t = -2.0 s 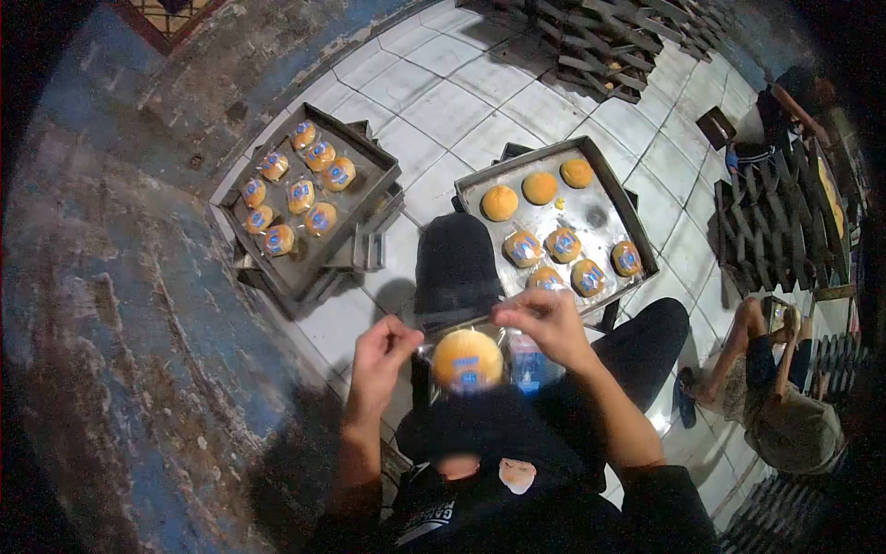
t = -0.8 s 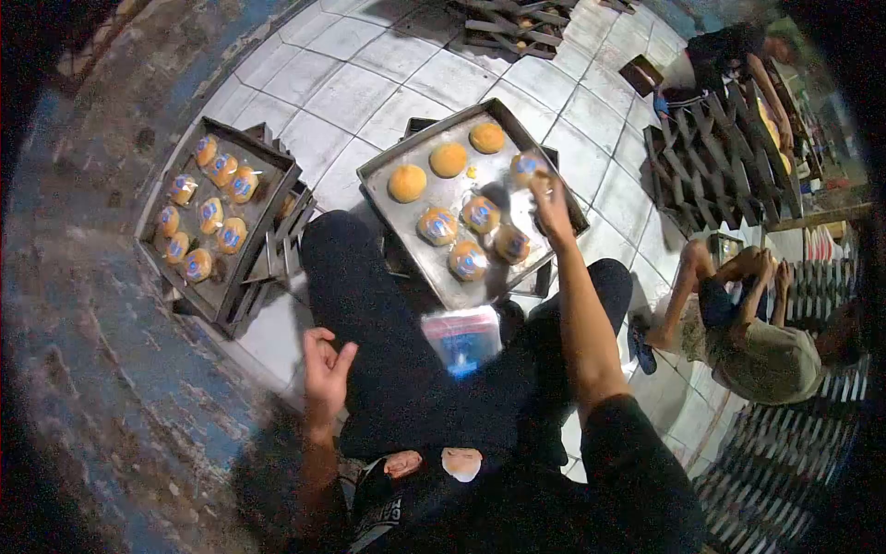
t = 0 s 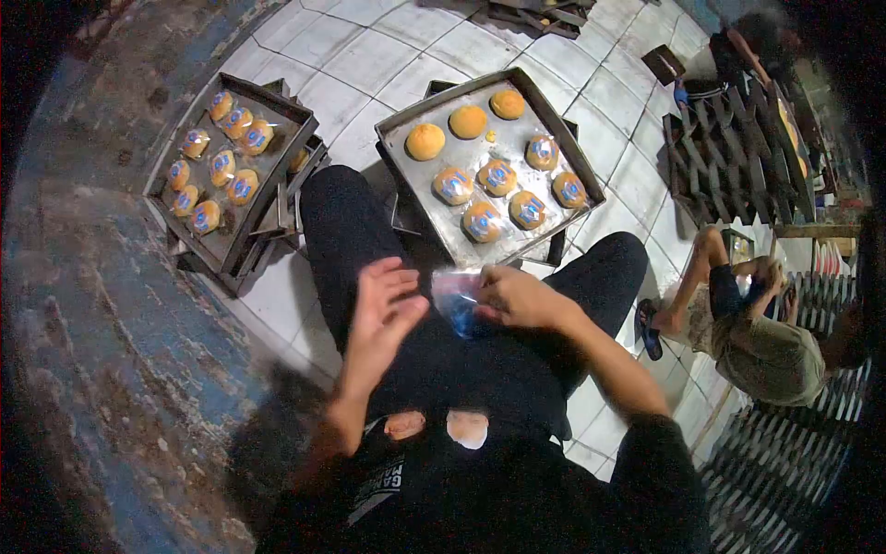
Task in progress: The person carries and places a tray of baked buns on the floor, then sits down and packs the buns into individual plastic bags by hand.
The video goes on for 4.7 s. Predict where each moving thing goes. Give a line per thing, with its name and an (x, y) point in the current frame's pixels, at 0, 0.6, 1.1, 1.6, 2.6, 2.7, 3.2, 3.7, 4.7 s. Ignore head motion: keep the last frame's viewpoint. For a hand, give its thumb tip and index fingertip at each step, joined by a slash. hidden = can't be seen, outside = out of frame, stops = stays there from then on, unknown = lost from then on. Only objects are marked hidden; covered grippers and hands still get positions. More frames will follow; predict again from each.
round golden bun: (425, 140) (425, 140) (414, 139) (438, 157) (432, 230) (404, 222) (336, 215) (363, 270) (396, 290)
clear plastic bag with blue label: (461, 305) (385, 231) (376, 230) (381, 216) (429, 232) (407, 226) (346, 221) (368, 269) (397, 291)
left hand: (419, 301)/(395, 263) (357, 246)/(360, 248) (339, 235)/(339, 240) (353, 227)/(358, 234) (372, 220)/(420, 211) (339, 209)/(388, 181) (265, 221)/(314, 184) (315, 287)/(306, 264) (356, 315)/(356, 327)
right hand: (483, 309)/(487, 304) (464, 168)/(474, 154) (407, 138)/(425, 123) (447, 155)/(448, 116) (440, 315)/(432, 284) (422, 353)/(406, 322) (428, 438)/(408, 404) (378, 256)/(379, 247) (427, 293)/(432, 289)

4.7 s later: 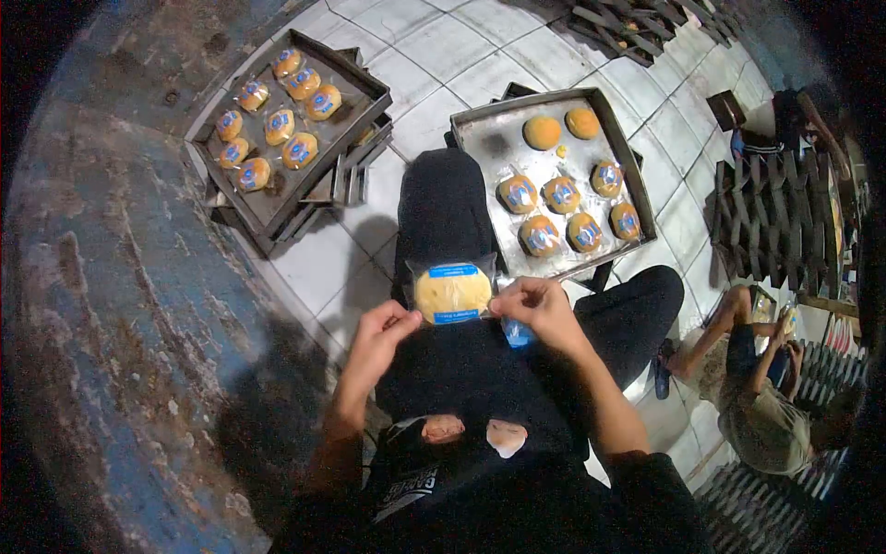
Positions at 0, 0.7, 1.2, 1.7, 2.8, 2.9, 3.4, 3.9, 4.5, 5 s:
round golden bun: (453, 292) (522, 133) (497, 143) stops
round golden bun: (541, 132) (541, 132) (541, 132) (541, 132) (541, 132) (541, 132) (541, 132) (533, 127) (577, 224) (528, 340)
clear plastic bag with blue label: (453, 292) (527, 135) (498, 142) stops
clear plastic bag with blue label: hidden hidden hidden (527, 314) (529, 288) (548, 253) (483, 203) (466, 185) (515, 277) (528, 341)
left hand: (416, 314)/(413, 325) (417, 290)/(395, 279) (418, 296)/(401, 283) (516, 316)/(494, 265) (504, 297)/(487, 250) (512, 294)/(493, 252) (478, 215)/(478, 212) (454, 197)/(456, 196) (501, 256)/(502, 235) (528, 368)/(552, 309)
right hand: (495, 307)/(498, 303) (534, 151)/(547, 139) (549, 305)/(557, 305) (556, 316)/(565, 310) (575, 271)/(568, 257) (609, 245)/(594, 234) (581, 178)/(572, 179) (529, 126)/(552, 119) (595, 256)/(592, 183) (573, 377)/(559, 340)

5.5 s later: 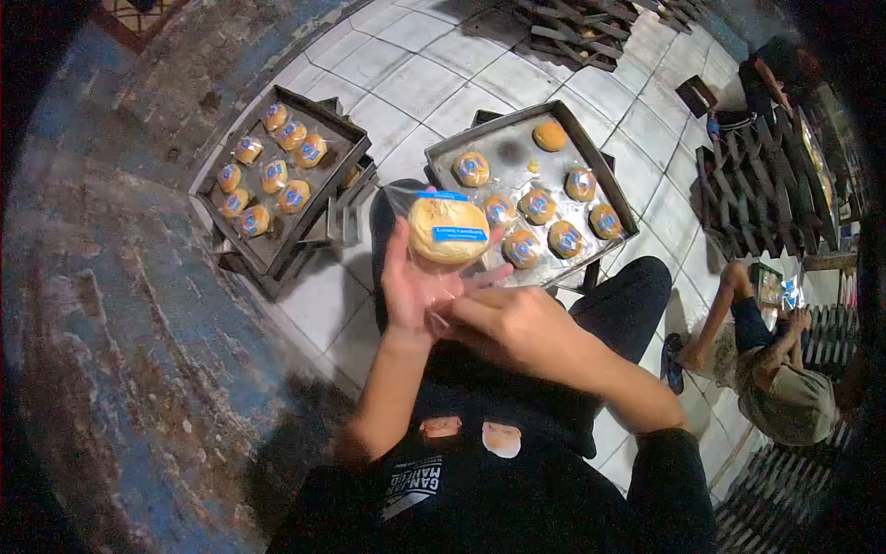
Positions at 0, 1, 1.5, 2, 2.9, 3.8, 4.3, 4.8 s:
round golden bun: (448, 229) (416, 280) (433, 321) (440, 320) (508, 154) stops
clear plastic bag with blue label: (448, 237) (420, 279) (436, 320) (441, 320) (508, 152) stops
clear plastic bag with blue label: hidden hidden hidden hidden hidden (527, 269) (449, 227) (451, 220)
left hand: (395, 217)/(459, 202) (375, 283)/(362, 260) (371, 282)/(369, 290) (403, 328)/(400, 342) (408, 303)/(390, 293) (504, 285)/(510, 288) (426, 242)/(424, 239) (430, 229)/(427, 230)
right hand: (463, 342)/(453, 320) (428, 262)/(430, 253) (455, 258)/(453, 255) (469, 307)/(471, 303) (523, 203)/(532, 177) (577, 261)/(595, 269) (539, 163)/(541, 162) (544, 124)/(564, 130)

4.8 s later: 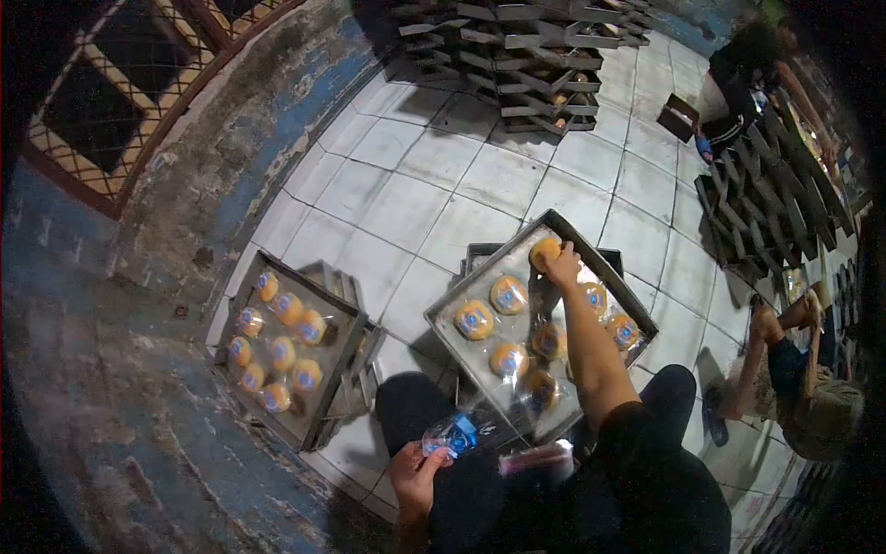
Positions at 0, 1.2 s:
round golden bun: (545, 252) (504, 548)
clear plastic bag with blue label: (458, 434) outside
left hand: (439, 449)/(438, 447) outside/(515, 534)
right hand: (540, 251)/(562, 247) outside/(512, 551)

